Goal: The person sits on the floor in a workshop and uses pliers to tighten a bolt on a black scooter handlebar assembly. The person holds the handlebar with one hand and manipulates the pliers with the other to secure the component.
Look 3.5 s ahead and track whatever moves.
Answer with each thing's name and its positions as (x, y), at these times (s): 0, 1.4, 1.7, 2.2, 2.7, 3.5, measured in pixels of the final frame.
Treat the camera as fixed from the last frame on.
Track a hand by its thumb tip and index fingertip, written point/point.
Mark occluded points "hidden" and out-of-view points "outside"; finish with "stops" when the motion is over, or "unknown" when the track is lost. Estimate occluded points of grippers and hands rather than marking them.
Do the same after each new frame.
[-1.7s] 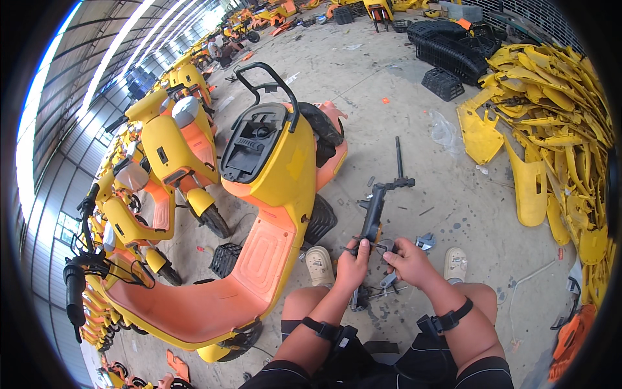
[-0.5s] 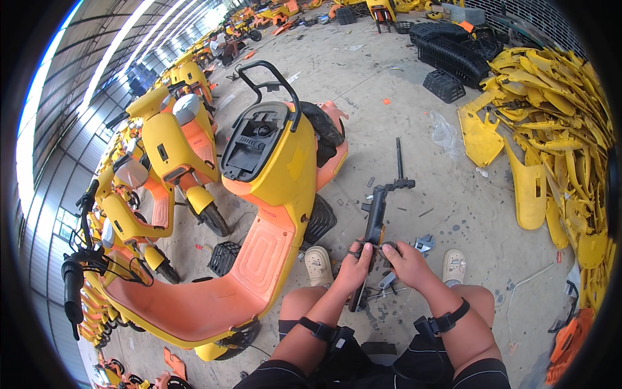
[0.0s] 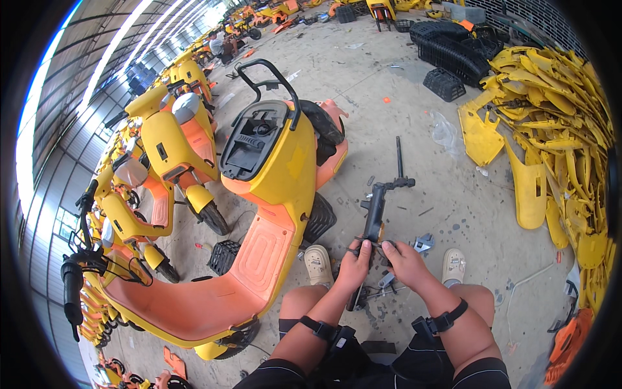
black tubular scooter assembly: (370, 239) (358, 236) (354, 237) (353, 237) (351, 236) (355, 232)
pliers: (387, 250) (368, 258) (364, 259) (364, 258) (362, 257) (368, 255)
left hand: (367, 241)/(371, 243) (354, 244)/(354, 235) (349, 246)/(349, 236) (345, 244)/(347, 236) (344, 243)/(347, 234) (352, 238)/(351, 230)
right hand: (386, 243)/(388, 259) (373, 250)/(370, 264) (368, 254)/(367, 267) (367, 254)/(365, 267) (368, 250)/(363, 264) (372, 243)/(368, 259)

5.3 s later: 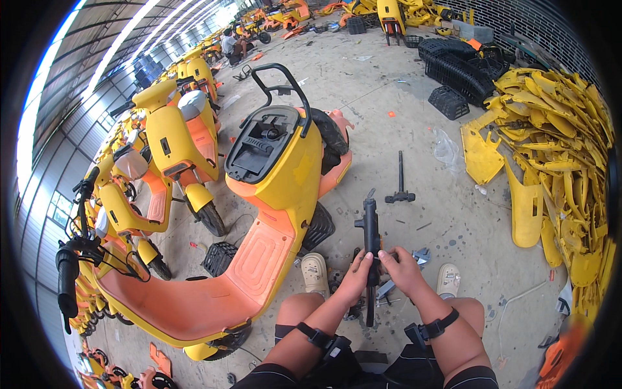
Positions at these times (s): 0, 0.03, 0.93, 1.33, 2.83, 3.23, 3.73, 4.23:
pliers: hidden hidden hidden hidden (385, 289) (389, 290) (390, 285) (385, 251)
right hand: (381, 253)/(385, 261) (381, 253)/(386, 261) (382, 251)/(382, 260) (385, 252)/(383, 262) (386, 253)/(381, 269) (384, 248)/(386, 255) (383, 246)/(387, 247) (373, 250)/(384, 240)

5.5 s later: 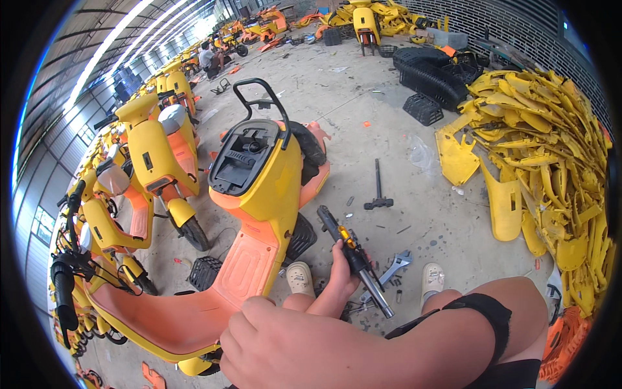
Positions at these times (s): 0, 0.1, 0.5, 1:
right hand: (279, 361)/(270, 349) (300, 363)/(293, 349) (329, 374)/(321, 352) (297, 295)/(303, 284)

